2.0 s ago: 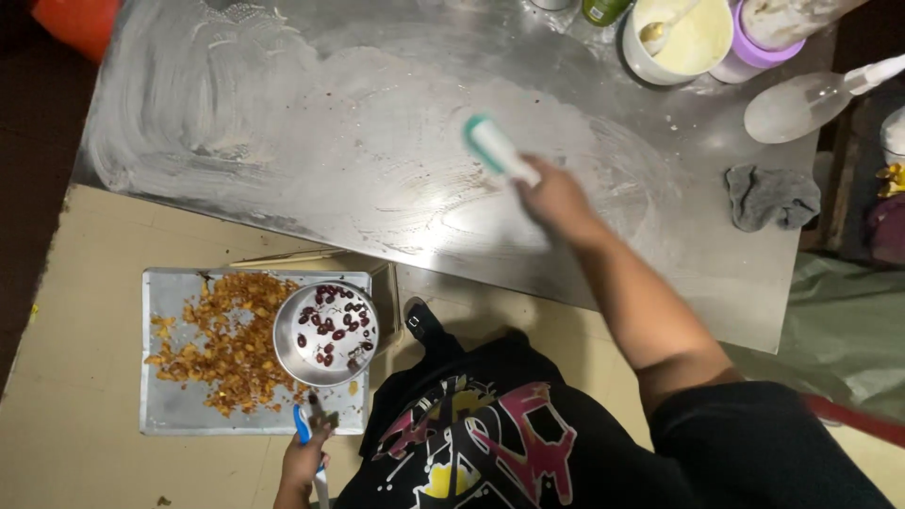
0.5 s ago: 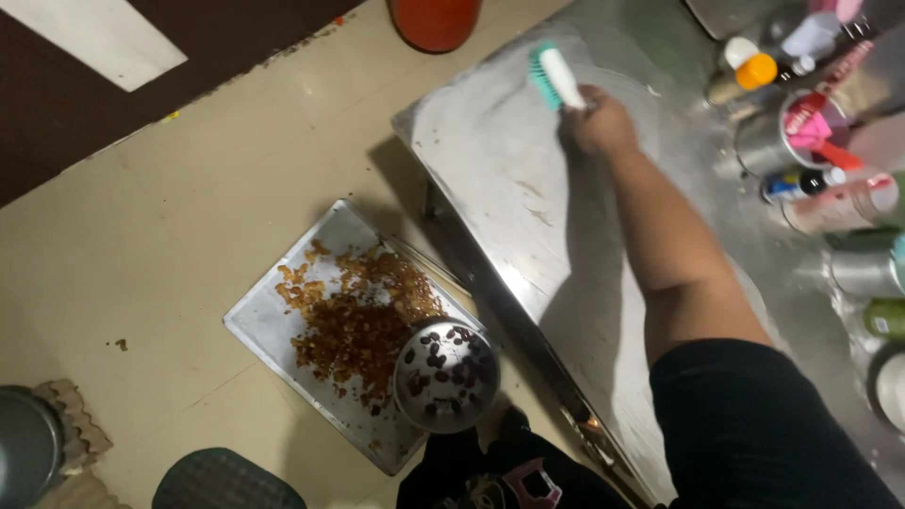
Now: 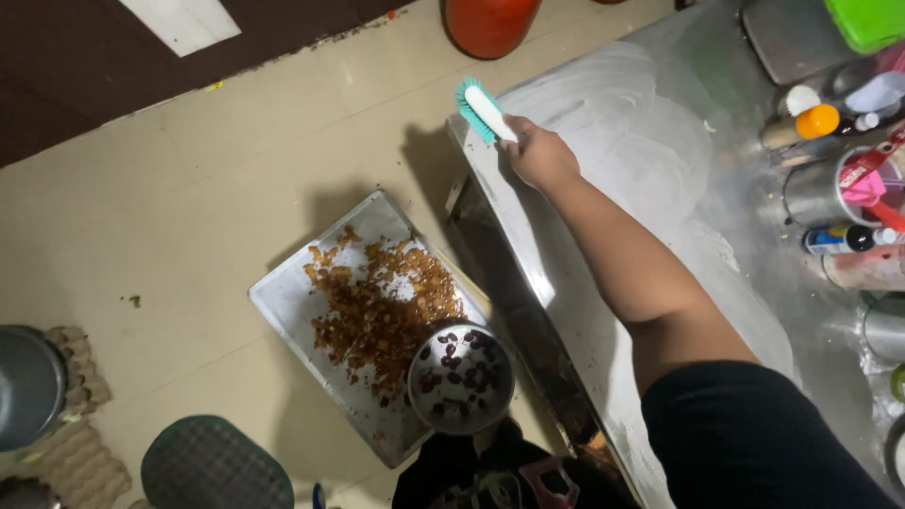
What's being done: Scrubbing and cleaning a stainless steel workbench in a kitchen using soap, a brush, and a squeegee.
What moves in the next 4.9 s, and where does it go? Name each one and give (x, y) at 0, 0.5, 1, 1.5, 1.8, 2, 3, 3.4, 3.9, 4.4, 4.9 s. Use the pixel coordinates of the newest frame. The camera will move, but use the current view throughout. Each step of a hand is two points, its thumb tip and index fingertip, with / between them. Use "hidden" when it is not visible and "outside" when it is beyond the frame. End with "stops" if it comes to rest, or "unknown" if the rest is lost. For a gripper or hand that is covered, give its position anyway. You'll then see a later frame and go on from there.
white scrub brush with teal bristles: (502, 130) (507, 162) (544, 203) (650, 398) (752, 508) outside (688, 220) (653, 142) (640, 219) (605, 353) outside
right hand: (516, 144)/(519, 118) (521, 186)/(522, 157) (556, 218)/(563, 190) (648, 412)/(648, 377) outside/(738, 490) outside/(746, 507) (676, 233)/(690, 212) (634, 161)/(654, 140) (624, 243)/(635, 217) (605, 371)/(607, 335) outside

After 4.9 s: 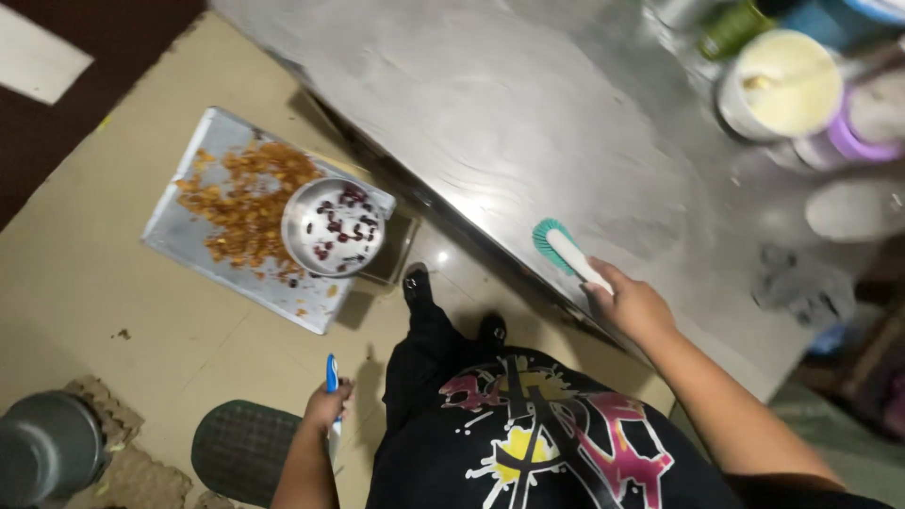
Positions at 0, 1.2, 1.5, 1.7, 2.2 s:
white scrub brush with teal bristles: (585, 271) (403, 154) (448, 144) (551, 209) (681, 364)
blue and white squeegee: (334, 427) (317, 472) (293, 439) (303, 397) (366, 367)
left hand: (353, 385)/(353, 381) (329, 429)/(329, 431) (308, 397)/(309, 395) (326, 357)/(323, 356) (398, 340)/(392, 336)
right hand: (592, 284)/(597, 255) (404, 166)/(401, 141) (442, 154)/(444, 130) (554, 218)/(560, 192) (686, 386)/(701, 366)

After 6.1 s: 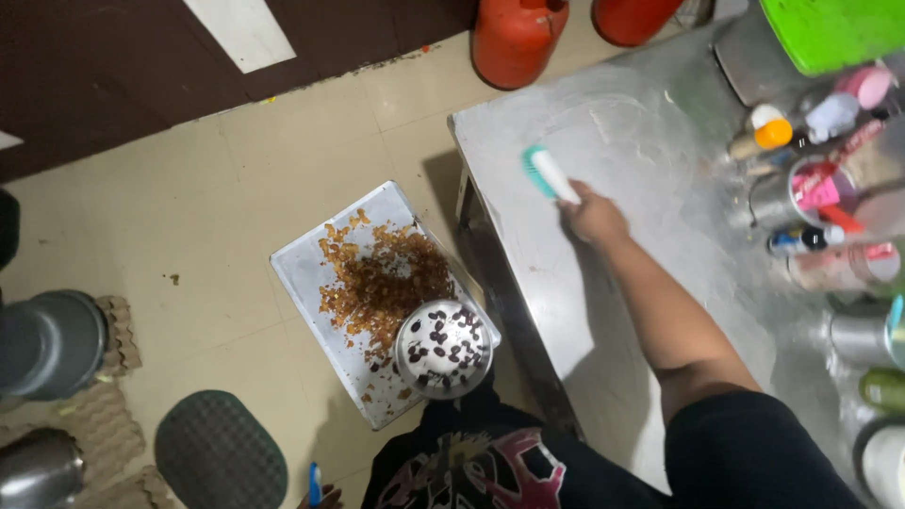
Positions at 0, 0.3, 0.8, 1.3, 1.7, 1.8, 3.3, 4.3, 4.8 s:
white scrub brush with teal bristles: (566, 192) (575, 280) (622, 397) outside outside outside hidden hidden hidden
blue and white squeegee: hidden (301, 478) (292, 448) (389, 423) outside outside (543, 194) (502, 125) (541, 209)
right hand: (554, 205)/(562, 182) (585, 286)/(598, 264) (622, 410)/(640, 390) outside outside outside (569, 240)/(582, 216) (530, 166)/(522, 138) (572, 253)/(564, 224)

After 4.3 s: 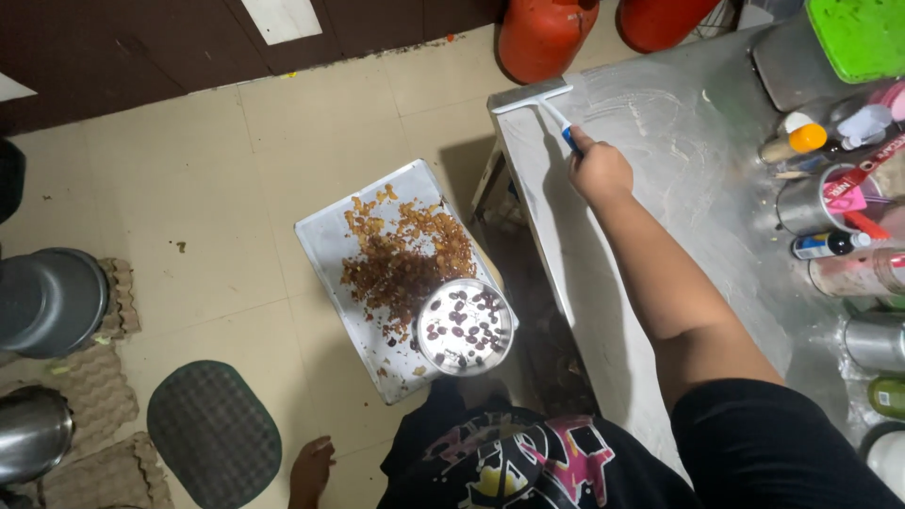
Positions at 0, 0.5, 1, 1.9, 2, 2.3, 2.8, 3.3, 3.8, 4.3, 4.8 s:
blue and white squeegee: (554, 115) (588, 200) (639, 329) (721, 487) (728, 499) outside outside outside outside outside outside
grey cleaning cloth: outside outside outside outside outside outside outside (851, 495) (628, 395) (735, 459) (728, 450)
left hand: (327, 440)/(328, 438) (336, 445)/(339, 448) (351, 450)/(352, 442) (428, 414)/(429, 408) (480, 404)/(479, 396) (767, 492)/(778, 488) outside (870, 504)/(880, 481) (634, 378)/(646, 376) (719, 460)/(739, 443) (721, 451)/(735, 431)
right hand: (578, 157)/(573, 129) (616, 245)/(609, 216) (676, 388)/(667, 351) outside outside outside outside outside outside outside outside

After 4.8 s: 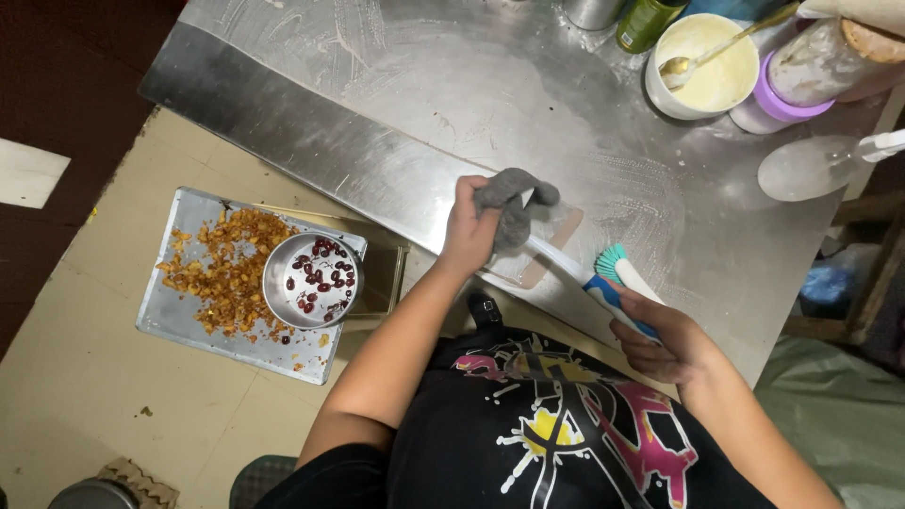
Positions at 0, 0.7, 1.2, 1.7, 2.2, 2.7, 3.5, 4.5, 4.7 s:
blue and white squeegee: (556, 257) (558, 249) (560, 223) (408, 194) (340, 183) (438, 247) (572, 305) (661, 326) (682, 326)
grey cleaning cloth: (512, 202) (501, 233) (472, 227) (345, 316) (304, 367) (319, 352) (427, 392) (507, 368) (506, 366)
left hand: (499, 209)/(491, 186) (506, 209)/(495, 211) (480, 212)/(468, 216) (311, 303)/(338, 288) (268, 354)/(295, 336) (287, 332)/(313, 320) (389, 375)/(414, 362) (478, 342)/(497, 331) (478, 341)/(498, 331)
right hand: (629, 302)/(600, 281) (631, 295)/(606, 288) (641, 269)/(638, 281) (465, 230)/(450, 196) (396, 211)/(372, 189) (486, 276)/(465, 255) (633, 332)/(607, 312) (726, 362)/(700, 335) (752, 364)/(724, 335)

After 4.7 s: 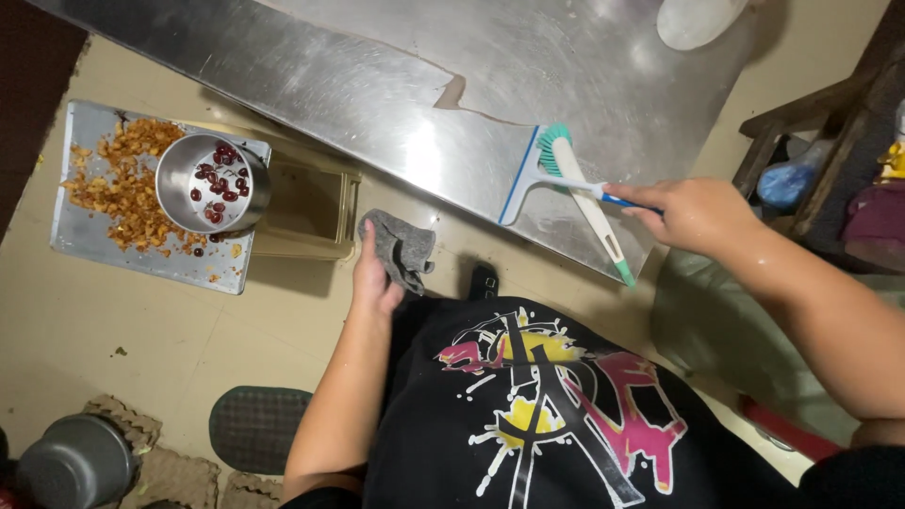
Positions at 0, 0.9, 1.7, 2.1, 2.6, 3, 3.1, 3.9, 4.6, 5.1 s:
white scrub brush with teal bristles: (584, 198) (584, 198) (584, 198) (584, 198) (588, 205) (635, 172) (641, 164) (413, 118) (365, 100) (360, 109)
blue and white squeegee: (566, 184) (527, 203) (598, 154) (727, 114) (600, 151) (689, 102) (708, 93) (386, 51) (344, 53) (489, 72)
grey cleaning cloth: (402, 250) (448, 125) (511, 140) (439, 161) (405, 191) (407, 197) (410, 197) (329, 230) (286, 224) (316, 210)
left hand: (368, 223)/(396, 217) (442, 129)/(440, 112) (511, 143)/(500, 128) (439, 145)/(436, 135) (383, 174)/(395, 160) (380, 179)/(396, 169) (380, 179)/(396, 170) (298, 218)/(317, 208) (254, 209)/(274, 201) (285, 193)/(304, 186)
right hand: (633, 216)/(607, 189) (596, 234)/(568, 216) (678, 207)/(682, 239) (742, 211)/(729, 205) (592, 224)/(625, 206) (632, 199)/(658, 186) (638, 194)/(664, 180) (414, 127)/(429, 117) (376, 111)/(395, 90) (523, 118)/(529, 80)

